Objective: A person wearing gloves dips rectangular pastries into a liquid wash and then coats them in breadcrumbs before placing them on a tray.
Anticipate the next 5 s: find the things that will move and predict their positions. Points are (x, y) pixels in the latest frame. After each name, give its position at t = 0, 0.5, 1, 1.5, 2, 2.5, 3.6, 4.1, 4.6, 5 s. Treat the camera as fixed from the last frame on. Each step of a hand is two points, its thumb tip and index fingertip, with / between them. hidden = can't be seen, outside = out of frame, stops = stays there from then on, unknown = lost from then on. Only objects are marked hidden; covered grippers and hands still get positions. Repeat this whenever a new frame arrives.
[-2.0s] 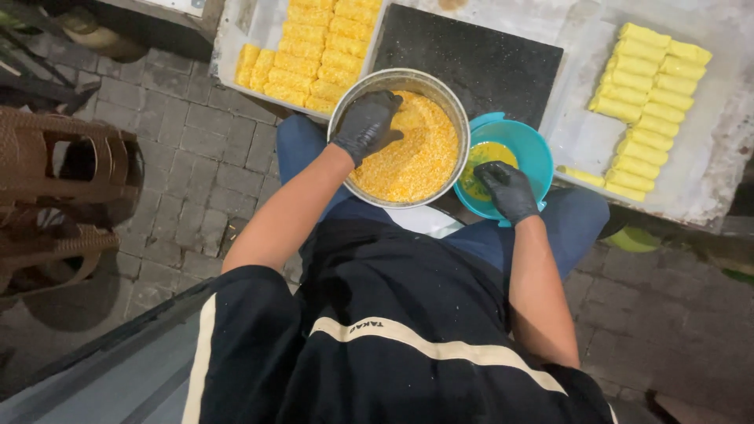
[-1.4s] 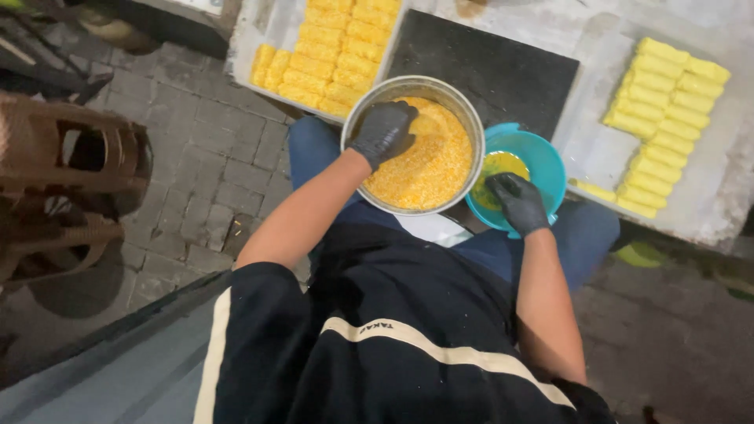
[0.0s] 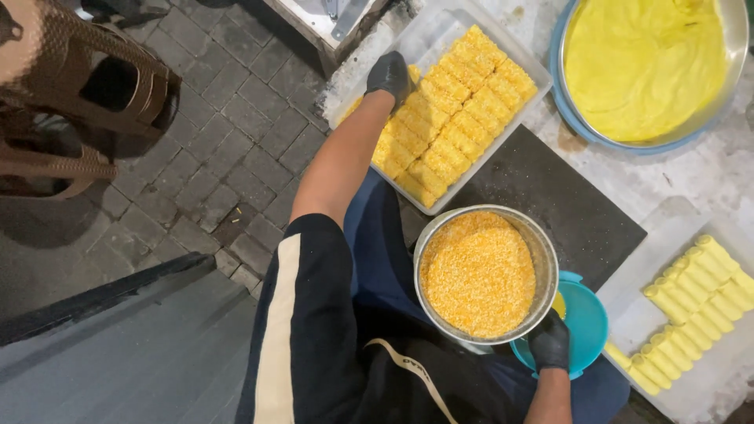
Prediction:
rolled yellow pastry: (411, 75) (411, 82) (407, 87) (402, 93) stops
rolled yellow pastry: (666, 304) (666, 304) (666, 304) (666, 304) (666, 304) (643, 297) (587, 343) (541, 299) (537, 298) (533, 296)
left hand: (401, 69)/(403, 68) (404, 76)/(400, 82) (410, 78)/(402, 81) (466, 217)/(468, 213) (484, 286)/(490, 275) (485, 283)/(487, 275) (473, 277)/(473, 276) (477, 283)/(473, 283) stops
right hand: (537, 311)/(537, 304) (532, 313)/(534, 305) (538, 313)/(541, 302) (543, 325)/(548, 323) (660, 315)/(675, 309) (637, 302)/(647, 288) (575, 342)/(583, 320) (529, 312)/(552, 293) (529, 314)/(548, 299) (533, 309)/(546, 300)

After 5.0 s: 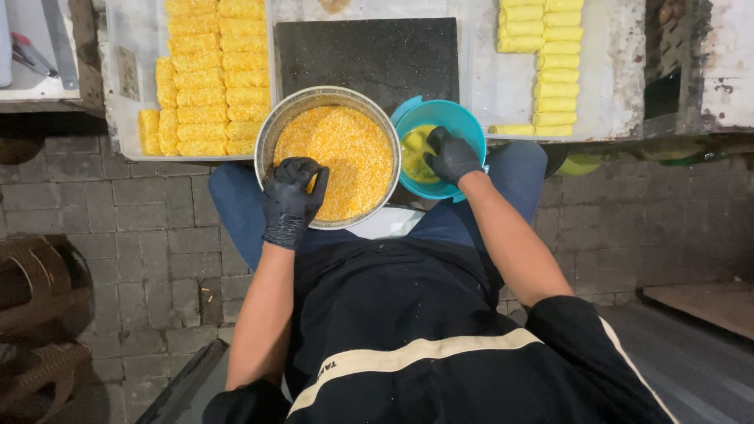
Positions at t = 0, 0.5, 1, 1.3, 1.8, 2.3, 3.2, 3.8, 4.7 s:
rolled yellow pastry: (418, 144) (423, 139) (422, 144) (420, 145) (423, 155) (434, 141) (463, 135) (330, 178) (330, 178)
left hand: (325, 169)/(319, 171) (326, 168)/(319, 171) (327, 169)/(319, 173) (327, 168)/(319, 172) (326, 168)/(318, 171) (326, 169)/(318, 171) (318, 165)/(314, 163) (315, 140)/(314, 129) (376, 149)/(374, 147)
right hand: (425, 153)/(431, 138) (431, 150)/(431, 133) (427, 159)/(428, 135) (426, 155)/(428, 138) (423, 154)/(422, 144) (422, 159)/(423, 135) (464, 128)/(464, 118) (385, 166)/(383, 161) (437, 146)/(433, 139)

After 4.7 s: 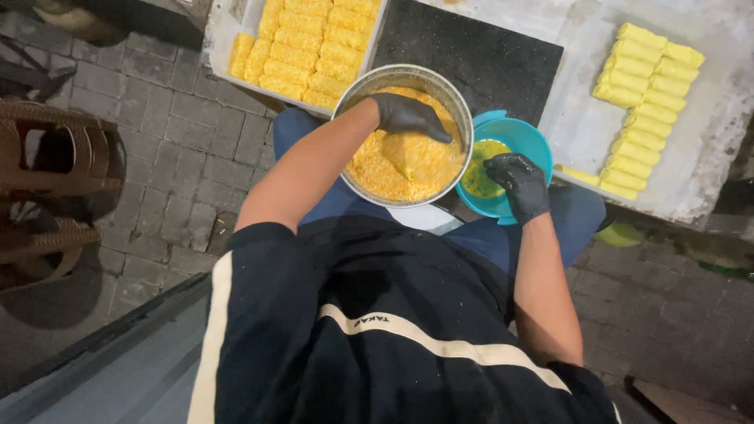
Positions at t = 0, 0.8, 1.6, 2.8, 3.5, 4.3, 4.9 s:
rolled yellow pastry: (399, 159) hidden hidden hidden hidden (368, 128) outside
left hand: (452, 144)/(446, 143) (398, 184)/(381, 132) (408, 169)/(418, 138) (419, 116)/(411, 93) (419, 101)/(412, 91) (402, 121)/(392, 98) outside
right hand: (501, 164)/(500, 156) (490, 168)/(494, 160) (485, 167)/(483, 162) (483, 175)/(478, 169) (478, 173)/(475, 166) (477, 174)/(481, 162) (482, 161)/(480, 160)

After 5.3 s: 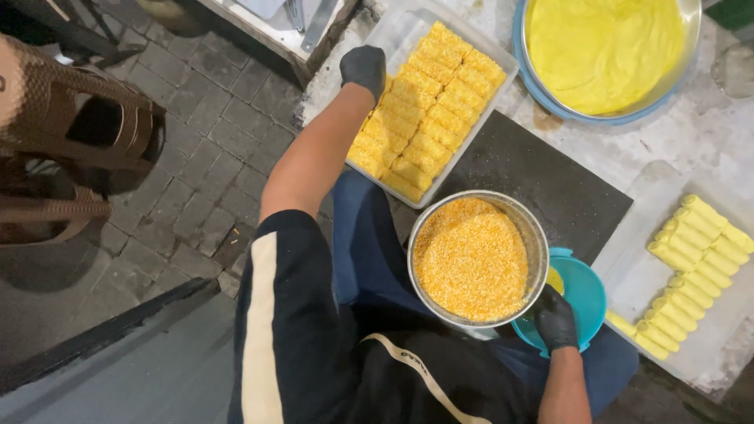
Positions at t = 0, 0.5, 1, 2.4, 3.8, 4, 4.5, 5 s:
rolled yellow pastry: (386, 82) (378, 89) (378, 87) (370, 90) stops
rolled yellow pastry: (672, 257) (672, 257) (672, 257) (672, 257) (668, 297) (657, 311) (557, 286) (526, 287)
left hand: (365, 76)/(371, 79) (405, 15)/(365, 11) (380, 72)/(378, 63) (484, 277)/(489, 259) (471, 258)/(469, 255) (471, 258)/(472, 255) (475, 265)/(473, 262) (476, 265)/(474, 264)
right hand: (538, 303)/(533, 285) (535, 299)/(533, 284) (531, 297)/(529, 286) (669, 274)/(674, 267) (664, 288)/(663, 276) (670, 296)/(657, 291) (550, 294)/(563, 275) (522, 291)/(534, 282)

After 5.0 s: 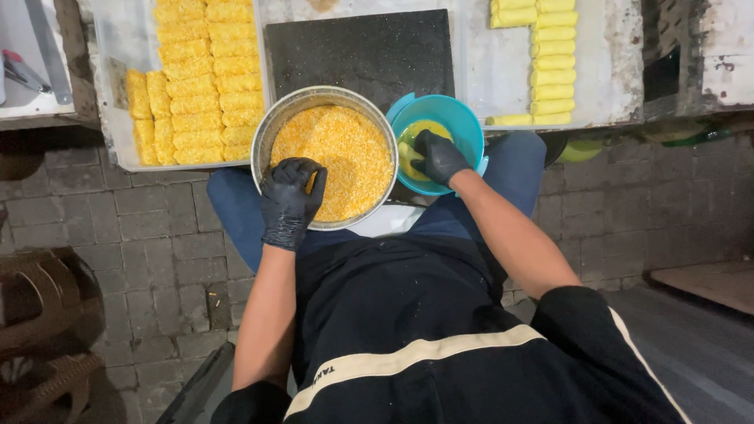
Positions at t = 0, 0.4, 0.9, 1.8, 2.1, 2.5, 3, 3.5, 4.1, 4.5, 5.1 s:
rolled yellow pastry: (412, 154) (415, 150) (416, 140) (422, 139) (420, 138) (421, 138) (420, 153) (440, 143) (441, 136) (468, 122) (386, 131)
left hand: (322, 169)/(318, 170) (324, 169)/(318, 171) (324, 169)/(318, 171) (324, 168)/(318, 170) (324, 169)/(318, 171) (324, 169)/(318, 172) (321, 170)/(317, 170) (321, 171)/(317, 171) (321, 171)/(317, 171) (320, 172)/(316, 172) (293, 164)/(292, 145)
right hand: (410, 161)/(416, 145) (421, 159)/(422, 142) (423, 151)/(424, 138) (429, 140)/(431, 129) (426, 154)/(426, 133) (426, 149)/(426, 131) (422, 153)/(422, 142) (438, 157)/(443, 128) (435, 147)/(440, 127) (474, 128)/(473, 110) (383, 146)/(378, 134)

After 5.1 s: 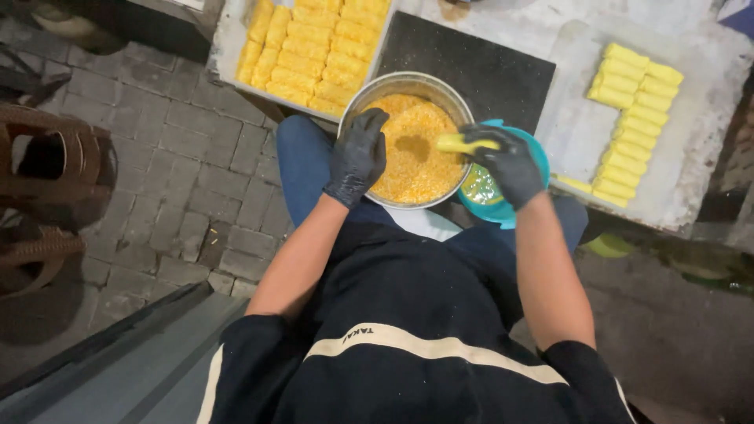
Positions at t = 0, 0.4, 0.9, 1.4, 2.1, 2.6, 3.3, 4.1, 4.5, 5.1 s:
rolled yellow pastry: (464, 144) (410, 145) (410, 145) (410, 145) hidden hidden hidden hidden hidden (411, 127)
left hand: (380, 133)/(389, 115) (384, 134)/(388, 113) (406, 190)/(381, 122) (401, 176)/(385, 126) (409, 187)/(378, 148) (413, 166)/(413, 121) (416, 174)/(414, 123) (438, 171)/(422, 135) (446, 155)/(424, 134) (420, 109)/(412, 108)
right hand: (469, 150)/(468, 138) (443, 176)/(432, 169) (497, 168)/(501, 159) (488, 165)/(490, 160) (488, 167)/(488, 164) stops

